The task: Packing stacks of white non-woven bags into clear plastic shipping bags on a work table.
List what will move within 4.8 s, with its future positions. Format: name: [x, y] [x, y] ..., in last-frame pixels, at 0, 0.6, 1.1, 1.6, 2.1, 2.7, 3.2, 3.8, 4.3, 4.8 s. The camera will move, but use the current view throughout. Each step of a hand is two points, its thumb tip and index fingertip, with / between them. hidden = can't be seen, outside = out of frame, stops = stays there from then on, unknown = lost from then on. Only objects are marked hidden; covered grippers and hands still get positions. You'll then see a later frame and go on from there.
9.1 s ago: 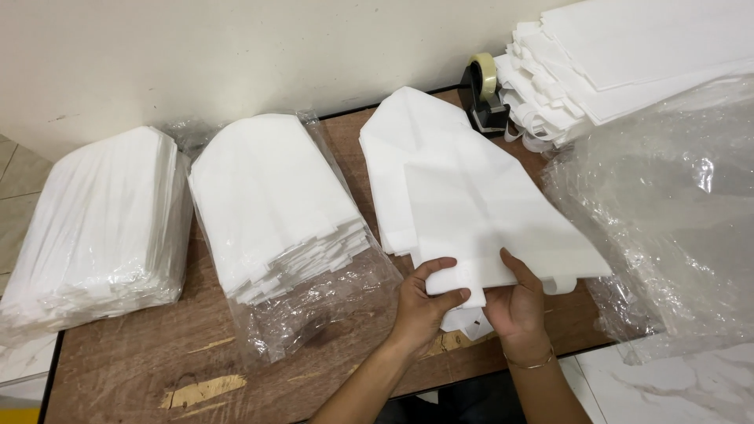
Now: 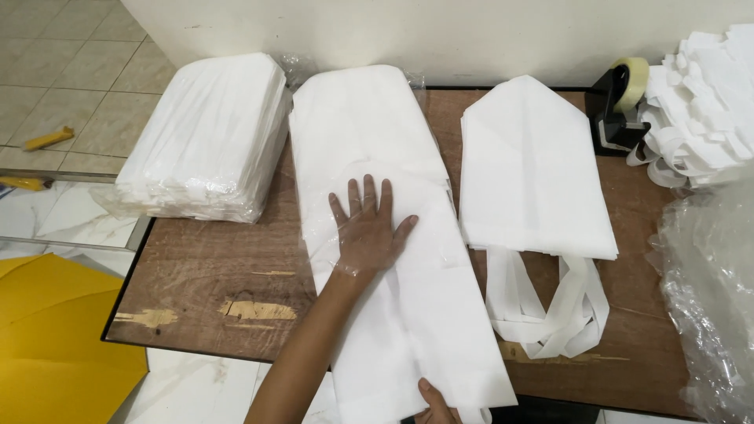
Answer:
bunch of white non-woven bags: [406, 300] [394, 240] [377, 179] [363, 148] stops
left hand: [414, 214]/[385, 181] [366, 281]/[382, 271] [351, 269]/[356, 270] [354, 272]/[361, 267] [365, 275]/[367, 266] [366, 272]/[366, 269] [385, 293]/[373, 274] [387, 295]/[376, 276] [380, 293]/[372, 276] [362, 284]/[366, 283]
right hand: [424, 380]/[432, 391] [404, 310]/[403, 299] [382, 235]/[364, 242] [375, 183]/[349, 180] [379, 218]/[369, 226] [369, 246]/[355, 229] [355, 252]/[354, 215] [364, 252]/[379, 236] [366, 244]/[364, 223] [383, 275]/[378, 245]

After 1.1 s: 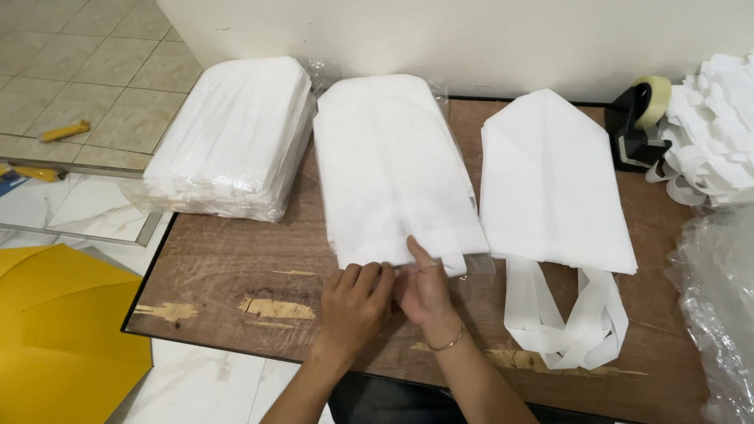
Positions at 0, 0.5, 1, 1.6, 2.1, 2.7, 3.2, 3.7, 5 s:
bunch of white non-woven bags: [401, 183] [386, 152] stops
left hand: [381, 269]/[385, 269] [384, 272]/[390, 267] [392, 276]/[395, 267] [395, 272]/[394, 269] [408, 294]/[398, 275] [410, 296]/[401, 277] [404, 294]/[397, 277] [388, 284]/[391, 284] [433, 319]/[434, 299]
right hand: [407, 237]/[389, 244] [400, 187]/[376, 183] [405, 220]/[394, 228] [393, 247]/[382, 230] [378, 253]/[380, 216] [386, 254]/[399, 239] [388, 245]/[387, 225] [401, 277]/[398, 247] [438, 347]/[434, 324]

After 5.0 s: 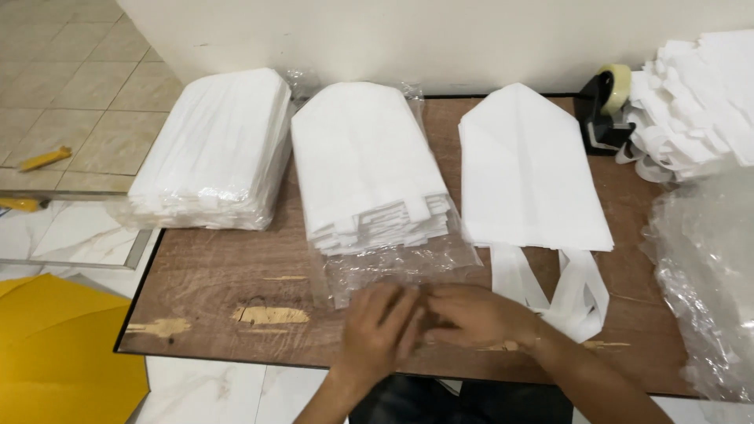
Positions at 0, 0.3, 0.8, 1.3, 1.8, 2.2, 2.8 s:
bunch of white non-woven bags: [529, 172] [529, 172] [531, 172] [555, 177] [573, 182] [566, 175] [568, 181]
left hand: [418, 310]/[417, 290] [565, 278]/[550, 232] [518, 230]/[488, 201] [519, 221]/[487, 202] [547, 255]/[508, 198] [560, 238]/[520, 179] [534, 229]/[515, 215]
right hand: [425, 337]/[421, 316] [573, 221]/[591, 210] [580, 223]/[610, 217] [645, 184]/[647, 182] [681, 184]/[690, 168] [627, 251]/[654, 195] [624, 248]/[666, 214]

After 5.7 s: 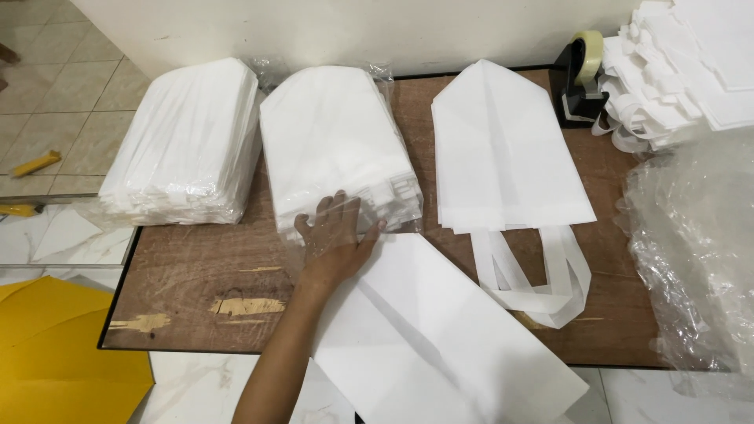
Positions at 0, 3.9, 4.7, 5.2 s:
left hand: [379, 225]/[357, 205] [340, 205]/[343, 207] [374, 219]/[336, 187] [363, 207]/[332, 177]

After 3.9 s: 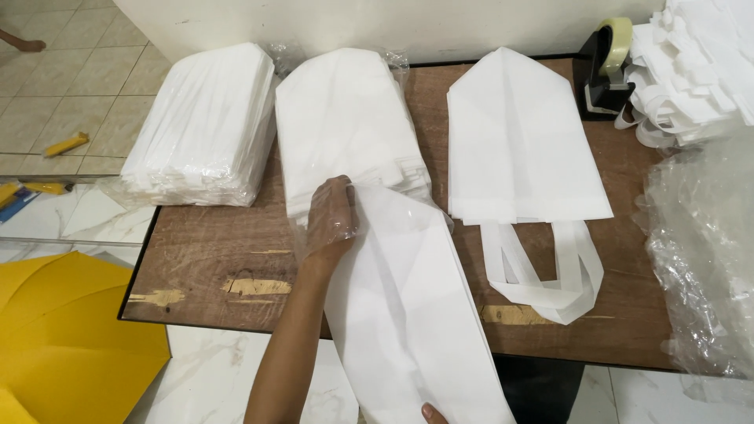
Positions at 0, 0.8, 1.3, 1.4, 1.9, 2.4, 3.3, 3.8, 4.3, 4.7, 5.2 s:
bunch of white non-woven bags: hidden hidden [397, 295] [394, 291] [387, 274] [373, 234] [331, 158] [320, 130] [333, 127] stops
clear plastic shipping bag: [353, 151] [351, 154] [350, 154] [351, 153] [350, 156] [345, 163] [331, 157] [331, 157] [335, 154] stops
left hand: [348, 192]/[351, 194] [381, 206]/[345, 173] [371, 194]/[341, 164] [370, 191]/[340, 160] [406, 204]/[376, 168] [310, 266]/[325, 255] [337, 240]/[339, 236] [335, 242]/[341, 235] [339, 245]/[345, 239] [353, 262]/[348, 242] [341, 259]/[348, 245]

